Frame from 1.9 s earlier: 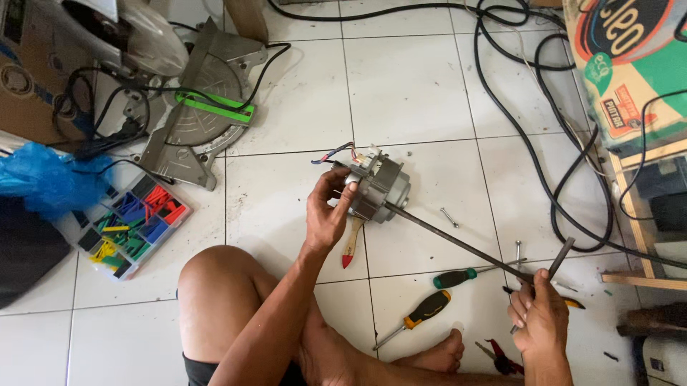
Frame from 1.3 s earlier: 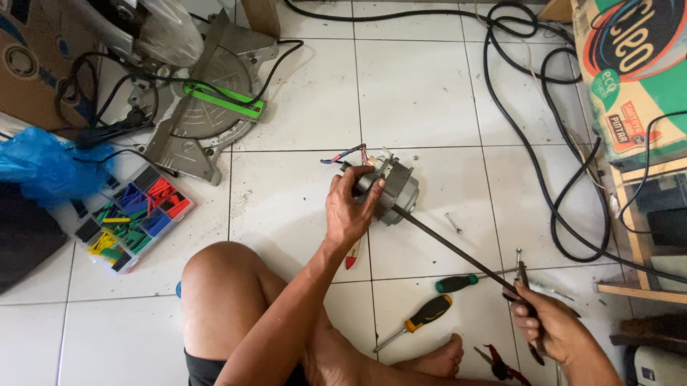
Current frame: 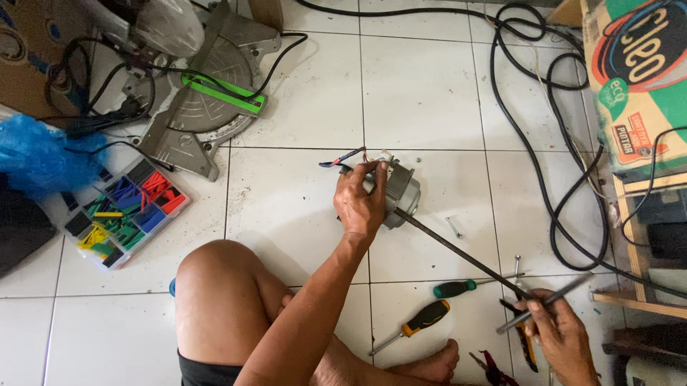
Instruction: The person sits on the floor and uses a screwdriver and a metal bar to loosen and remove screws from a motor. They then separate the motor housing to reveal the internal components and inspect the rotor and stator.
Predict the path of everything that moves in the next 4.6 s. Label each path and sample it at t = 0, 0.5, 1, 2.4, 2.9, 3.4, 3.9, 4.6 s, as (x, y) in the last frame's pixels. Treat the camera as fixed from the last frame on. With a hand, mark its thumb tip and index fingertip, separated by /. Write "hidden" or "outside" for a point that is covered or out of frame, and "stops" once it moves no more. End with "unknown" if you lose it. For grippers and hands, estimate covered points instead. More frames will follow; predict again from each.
dark T-handle socket wrench: (472, 261) (477, 260) (478, 260) (477, 267) (484, 263) (506, 251) (508, 250) (506, 266)
yellow and black screwdriver: (415, 324) (415, 324) (415, 324) (301, 164) (325, 178) (324, 197) (318, 194) (340, 205)
left hand: (383, 171)/(378, 170) (387, 175)/(378, 169) (413, 274)/(401, 264) (278, 154)/(282, 162) (309, 168)/(308, 174) (308, 189)/(303, 193) (302, 185)/(297, 192) (336, 205)/(328, 202)
right hand: (534, 306)/(529, 307) (554, 315)/(536, 295) (557, 311)/(540, 291) (561, 294)/(532, 286) (576, 279)/(547, 276) (579, 256)/(553, 259) (576, 257)/(554, 264) (570, 284)/(555, 285)

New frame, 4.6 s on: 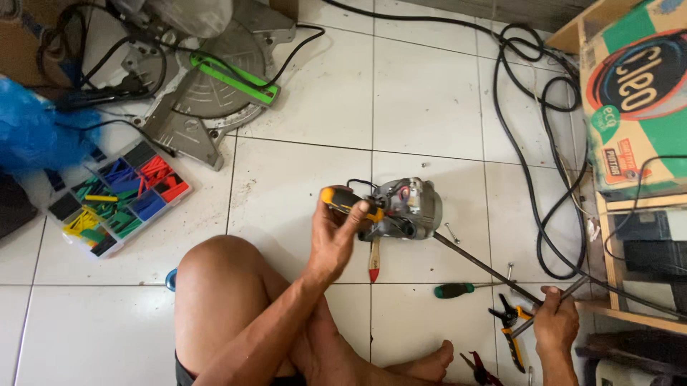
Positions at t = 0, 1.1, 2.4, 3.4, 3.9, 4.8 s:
grey metal electric motor: (408, 210) (408, 210) (409, 206) (397, 195) (383, 200) (414, 203)
dark T-handle socket wrench: (497, 276) (459, 276) stops
yellow and black screwdriver: (363, 209) (334, 230) (349, 234) (333, 205) (340, 196) (354, 184)
left hand: (364, 209)/(353, 205) (343, 234)/(329, 237) (363, 246)/(352, 231) (349, 213)/(340, 197) (332, 186)/(333, 188) (334, 154)/(324, 159)
right hand: (558, 295)/(543, 296) (460, 234)/(471, 220) (440, 217)/(440, 207) (409, 205)/(421, 195) (398, 240)/(427, 205) (403, 229)/(444, 189)

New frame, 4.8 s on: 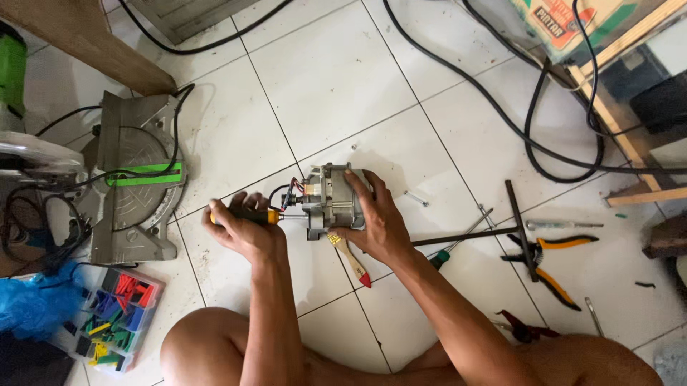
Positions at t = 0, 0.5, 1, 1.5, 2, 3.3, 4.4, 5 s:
dark T-handle socket wrench: (467, 236) (467, 236) (467, 236) (467, 236) (467, 236) (450, 248) (435, 230) (435, 231)
yellow and black screwdriver: (261, 216) (255, 212) (254, 207) (250, 203) (248, 194) (246, 201) stops
left hand: (211, 205)/(215, 210) (203, 199)/(219, 206) (202, 196)/(221, 200) (194, 199)/(213, 192) (191, 189)/(211, 184) (198, 195)/(207, 188) (192, 198)/(205, 192) (195, 191)/(208, 192)
right hand: (330, 235)/(348, 175) (325, 234)/(344, 173) (327, 236)/(335, 175) (326, 235)/(340, 175) (327, 236)/(343, 175) (527, 233)/(519, 237) (506, 237)/(494, 238) (501, 238)/(489, 238)

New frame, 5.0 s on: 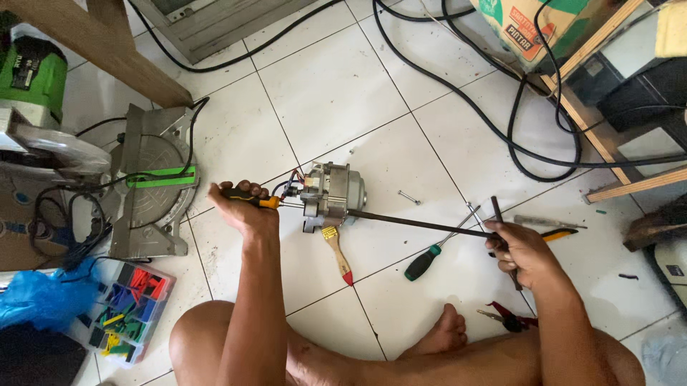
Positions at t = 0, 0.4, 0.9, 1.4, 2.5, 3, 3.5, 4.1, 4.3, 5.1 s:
left hand: (216, 190)/(227, 191) (216, 183)/(229, 191) (212, 190)/(225, 189) (215, 179)/(229, 190) (220, 182)/(224, 193) (215, 188)/(216, 173) (222, 185)/(223, 187) (229, 198)/(221, 189) (236, 193)/(225, 191) (234, 196)/(222, 189)
right hand: (495, 229)/(485, 230) (492, 218)/(492, 220) (483, 223)/(492, 233) (482, 223)/(495, 234) (502, 221)/(493, 229) (505, 226)/(493, 221) (501, 232)/(496, 218) stops

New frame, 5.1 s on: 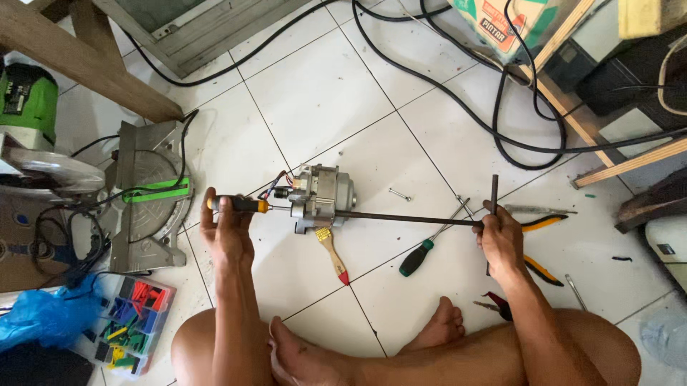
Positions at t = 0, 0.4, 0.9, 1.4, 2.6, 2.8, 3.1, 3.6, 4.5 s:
left hand: (225, 202)/(213, 197) (226, 204)/(213, 195) (227, 200)/(215, 195) (229, 197)/(214, 198) (233, 201)/(220, 201) (232, 199)/(221, 202) (225, 209)/(220, 199) (230, 202)/(222, 203) (232, 199)/(227, 205)
right hand: (489, 222)/(485, 210) (490, 222)/(485, 210) (490, 221)/(486, 210) (490, 222)/(487, 209) (492, 233)/(480, 223) (499, 235)/(483, 231) (509, 234)/(473, 226) (484, 225)/(474, 220) (452, 227)/(450, 216)

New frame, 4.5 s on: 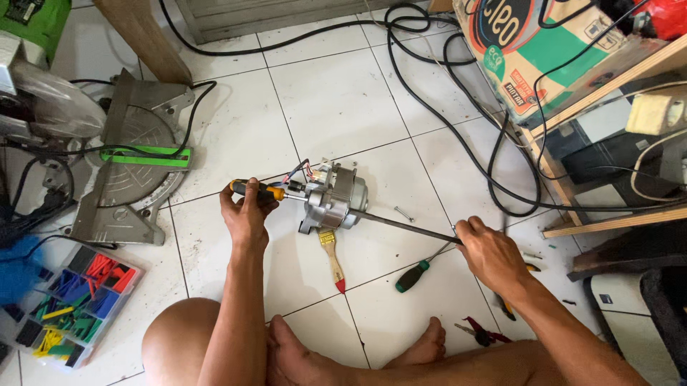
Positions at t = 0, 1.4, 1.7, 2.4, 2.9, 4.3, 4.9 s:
dark T-handle socket wrench: (429, 233) (429, 229) (439, 237) (478, 263) (465, 265) stops
yellow and black screwdriver: (268, 192) (266, 191) (270, 193) (254, 213) (332, 267) (365, 276) (365, 276)
left hand: (252, 183)/(238, 188) (250, 184)/(239, 190) (253, 186)/(246, 193) (234, 208)/(230, 215) (321, 253)/(313, 249) (334, 224)/(303, 202) (323, 216)/(306, 203)
right hand: (462, 254)/(463, 244) (448, 246)/(440, 235) (456, 250)/(449, 246) (485, 276)/(477, 266) (479, 284)/(480, 275) (372, 224)/(375, 221) (362, 233)/(360, 221)

